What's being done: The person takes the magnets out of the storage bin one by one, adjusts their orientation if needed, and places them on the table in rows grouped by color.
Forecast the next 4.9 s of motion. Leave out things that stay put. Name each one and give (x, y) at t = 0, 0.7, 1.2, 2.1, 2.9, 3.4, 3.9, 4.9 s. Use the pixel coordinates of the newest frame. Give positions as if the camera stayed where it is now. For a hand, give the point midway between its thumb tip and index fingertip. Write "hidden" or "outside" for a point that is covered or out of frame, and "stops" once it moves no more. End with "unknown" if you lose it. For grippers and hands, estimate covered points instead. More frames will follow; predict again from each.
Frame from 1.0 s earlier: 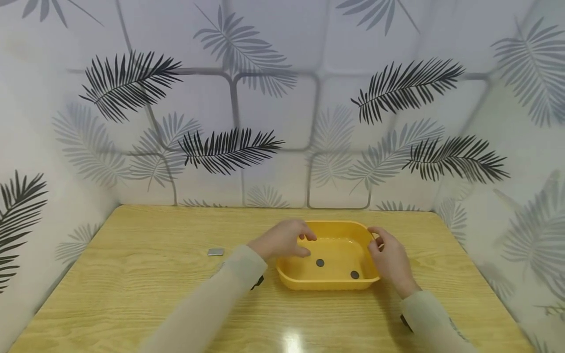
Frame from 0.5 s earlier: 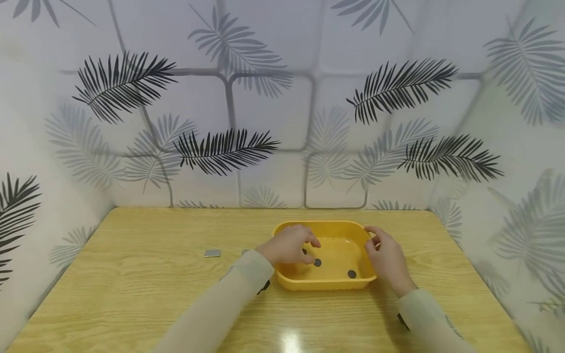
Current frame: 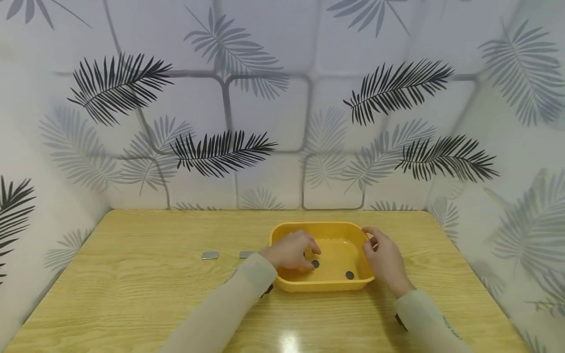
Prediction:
dark round magnet: (315, 264) (316, 264) (320, 259) (307, 245) (277, 240) (259, 248) (253, 270) (249, 277)
left hand: (316, 255) (316, 259) (320, 254) (307, 242) (279, 239) (262, 246) (256, 265) (259, 255)

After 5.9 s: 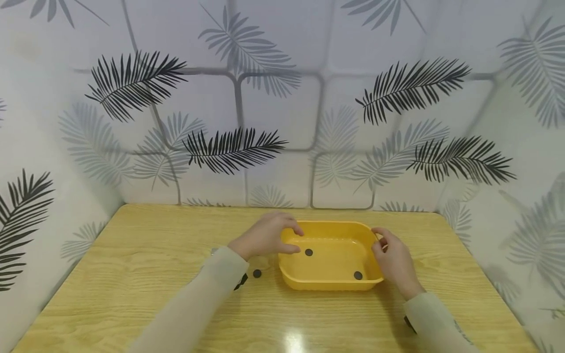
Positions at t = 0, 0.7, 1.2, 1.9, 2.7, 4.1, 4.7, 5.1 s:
dark round magnet: (308, 252) (308, 252) (308, 252) (311, 257) (317, 258) (299, 241) (279, 239) (266, 245)
left hand: (300, 238) (310, 243) (311, 245) (308, 251) (314, 253) (298, 238) (281, 236) (269, 241)

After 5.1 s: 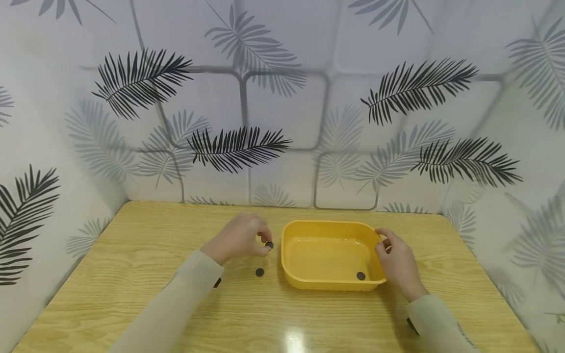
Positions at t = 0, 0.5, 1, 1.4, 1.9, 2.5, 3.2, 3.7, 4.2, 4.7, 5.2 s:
dark round magnet: (269, 244) (253, 253) (239, 263) (238, 267) stops
left hand: (272, 241) (257, 249) (244, 259) (242, 262) (242, 262) (242, 262) (276, 242) (306, 243) (333, 250) (350, 255) (356, 265)

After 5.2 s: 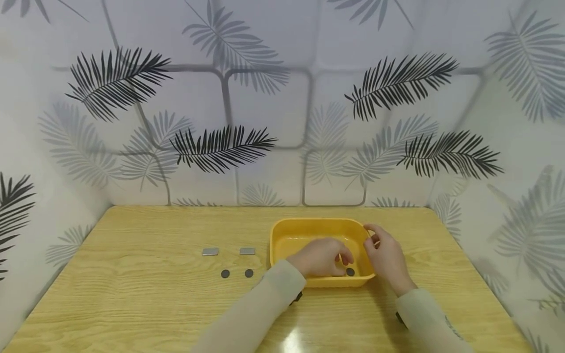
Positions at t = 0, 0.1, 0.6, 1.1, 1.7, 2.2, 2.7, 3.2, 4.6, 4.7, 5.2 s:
dark round magnet: (350, 272) (350, 272) (349, 271) (350, 272) (349, 270) (331, 257) (329, 261) (327, 269) (301, 244) (295, 243) (256, 239)
left hand: (345, 261) (346, 263) (349, 269) (344, 266) (346, 266) (329, 254) (326, 257) (325, 263) (300, 242) (295, 240) (258, 237)

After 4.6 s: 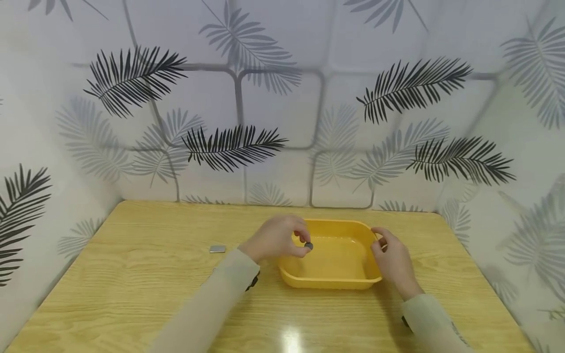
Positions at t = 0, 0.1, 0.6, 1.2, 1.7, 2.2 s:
dark round magnet: (308, 245) (302, 243) (264, 238) (212, 254) (209, 264) (209, 269)
left hand: (308, 243) (302, 241) (266, 236) (220, 250) (216, 259) (218, 264)

